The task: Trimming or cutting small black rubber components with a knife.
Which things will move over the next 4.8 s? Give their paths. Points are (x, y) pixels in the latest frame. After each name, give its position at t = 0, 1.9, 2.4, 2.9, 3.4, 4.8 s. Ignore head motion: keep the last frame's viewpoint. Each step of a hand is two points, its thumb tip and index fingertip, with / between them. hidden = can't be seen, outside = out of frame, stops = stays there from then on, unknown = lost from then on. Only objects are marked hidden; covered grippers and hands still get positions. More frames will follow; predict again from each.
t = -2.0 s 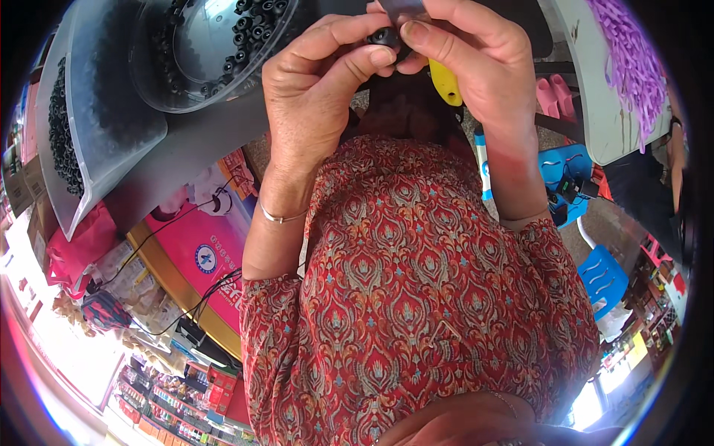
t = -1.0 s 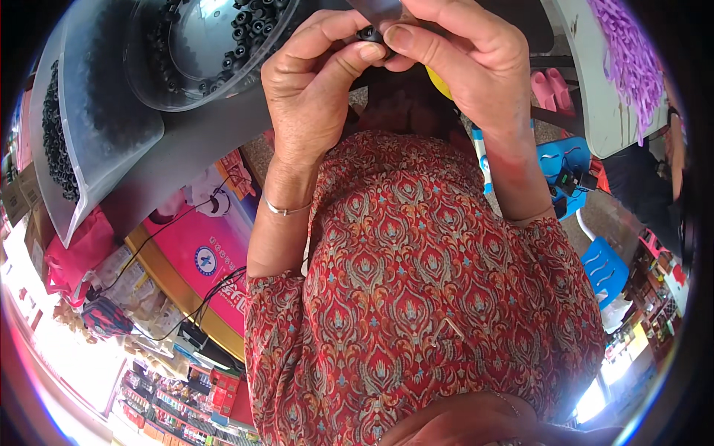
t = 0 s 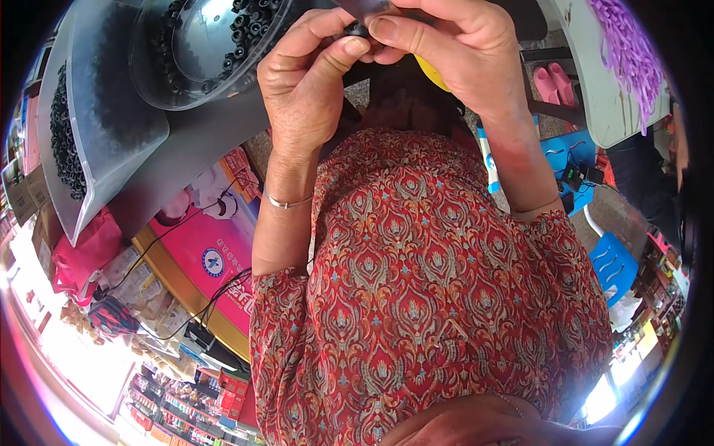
yellow-handled knife: (380, 17) outside outside outside outside (375, 2)
small black rubber cap: hidden hidden hidden outside (202, 2) (339, 24)
left hand: (358, 51)/(348, 17) outside outside (207, 1)/outside (198, 12)/outside (349, 46)/(339, 2)
right hand: (378, 24)/(358, 0) outside outside outside outside (381, 19)/outside

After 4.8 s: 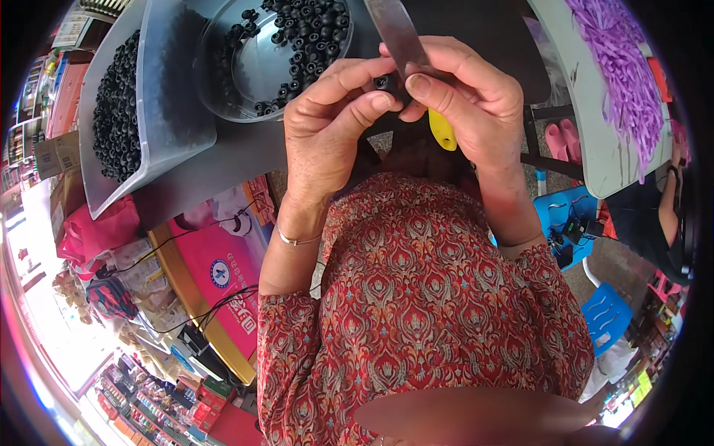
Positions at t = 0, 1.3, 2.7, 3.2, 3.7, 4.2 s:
yellow-handled knife: (416, 70) (426, 84) (419, 64) (423, 68) (427, 63) (413, 67)
small black rubber cap: hidden hidden hidden hidden (299, 39) (372, 64)
left hand: (391, 101)/(389, 65) (370, 104)/(387, 74) (108, 106)/(97, 87) (269, 36)/(267, 34) (295, 53)/(298, 32) (381, 80)/(374, 49)
right hand: (419, 84)/(404, 56) (430, 89)/(412, 64) (420, 54)/(400, 35) (421, 62)/(403, 47) (429, 59)/(409, 43) (415, 75)/(399, 49)

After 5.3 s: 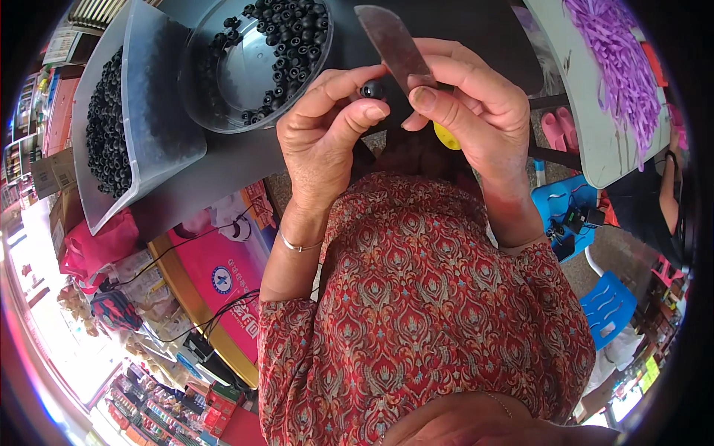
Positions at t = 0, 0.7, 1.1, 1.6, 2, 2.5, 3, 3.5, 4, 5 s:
yellow-handled knife: (418, 81) (419, 78) (409, 75) (413, 68) (460, 59) (430, 150) (420, 192) (421, 177) (409, 90) (351, 79)
small black rubber cap: (373, 90) (393, 98) (394, 104) (383, 99) (301, 111) hidden hidden hidden hidden hidden
small black rubber cap: hidden hidden hidden hidden hidden hidden hidden hidden (253, 80) (320, 94)
left hand: (386, 110)/(378, 72) (401, 114)/(396, 85) (395, 122)/(393, 88) (396, 120)/(390, 71) (326, 122)/(297, 82) (111, 131)/(90, 117) (239, 30)/(234, 34) (243, 34)/(247, 36) (255, 97)/(251, 63) (328, 109)/(317, 74)
right hand: (421, 96)/(408, 65) (420, 87)/(400, 61) (407, 84)/(391, 68) (415, 65)/(393, 47) (471, 40)/(439, 17) (440, 137)/(420, 129) (429, 199)/(410, 202) (431, 176)/(411, 178) (409, 101)/(384, 83) (358, 97)/(333, 65)

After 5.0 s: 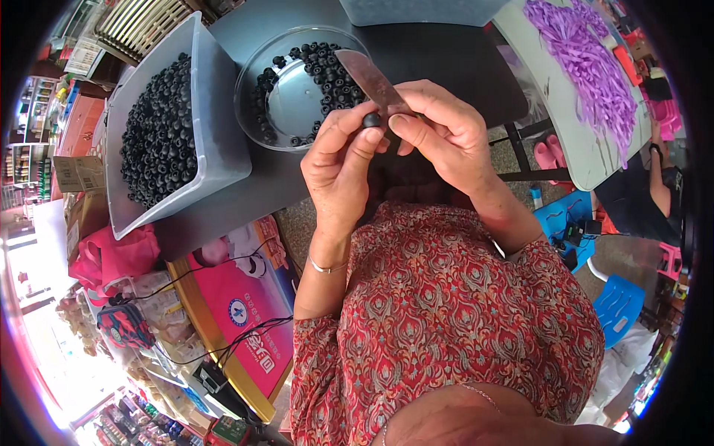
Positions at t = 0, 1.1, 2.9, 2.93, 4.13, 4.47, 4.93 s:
yellow-handled knife: (396, 109) (431, 118) (431, 82) (430, 81) (434, 90) stops
small black rubber cap: (371, 120) (408, 128) (405, 99) (405, 99) hidden hidden hidden
left hand: (377, 133)/(370, 105) (408, 134)/(407, 112) (396, 105)/(414, 89) (396, 105)/(413, 89) (217, 110)/(218, 94) (328, 121)/(331, 114) (296, 106)/(295, 92)
right hand: (400, 123)/(384, 99) (435, 127)/(418, 108) (433, 88)/(414, 78) (432, 88)/(414, 78) (437, 90)/(419, 82) (438, 95)/(421, 85) (442, 95)/(424, 85)

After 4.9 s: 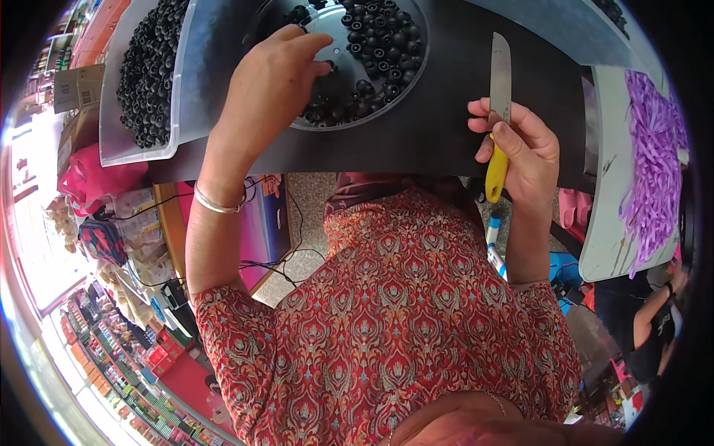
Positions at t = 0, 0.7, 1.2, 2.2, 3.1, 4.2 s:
yellow-handled knife: (500, 117) (496, 120) (496, 126) (465, 129) (466, 130) (456, 124)
small black rubber cap: hidden (354, 50) (447, 118) (430, 139) (429, 131) (433, 140)
left hand: (320, 62)/(325, 45) (354, 50)/(356, 36) (441, 131)/(453, 100) (419, 138)/(434, 110) (425, 145)/(439, 115) (433, 152)/(441, 126)
right hand: (502, 124)/(486, 100) (497, 126)/(484, 99) (495, 138)/(482, 108) (462, 149)/(455, 120) (465, 143)/(460, 115) (455, 139)/(444, 118)

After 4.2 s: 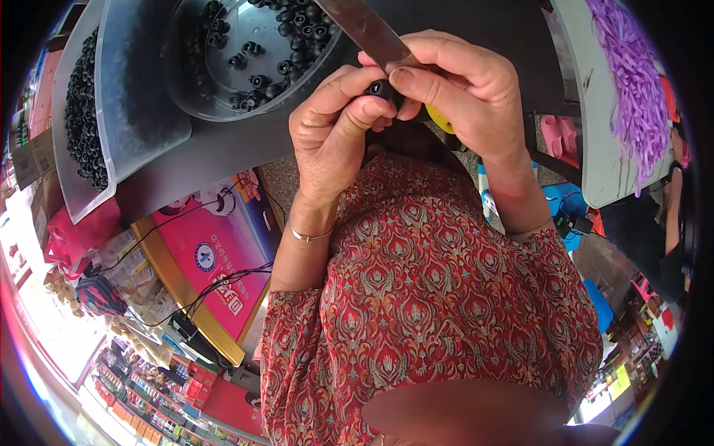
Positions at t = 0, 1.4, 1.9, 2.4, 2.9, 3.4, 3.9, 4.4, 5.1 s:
yellow-handled knife: (399, 62) (448, 38) (442, 41) (435, 47) (432, 44) (446, 46) (443, 47) (430, 55) (426, 82)
small black rubber cap: (379, 89) (109, 129) hidden hidden hidden hidden hidden hidden hidden
small black rubber cap: hidden hidden hidden (258, 30) (330, 20) (395, 51) (415, 65) (406, 74) (407, 91)
left hand: (383, 102)/(384, 71) (123, 129)/(97, 122) (227, 63)/(235, 44) (256, 41)/(255, 24) (332, 44)/(342, 1) (398, 74)/(393, 23) (422, 93)/(416, 37) (416, 91)/(414, 58) (409, 97)/(410, 73)
right hand: (403, 80)/(383, 60) (450, 38)/(428, 16) (443, 36)/(421, 18) (435, 46)/(416, 31) (432, 50)/(412, 30) (447, 63)/(426, 25) (446, 65)/(425, 31) (430, 68)/(410, 40) (432, 94)/(414, 71)

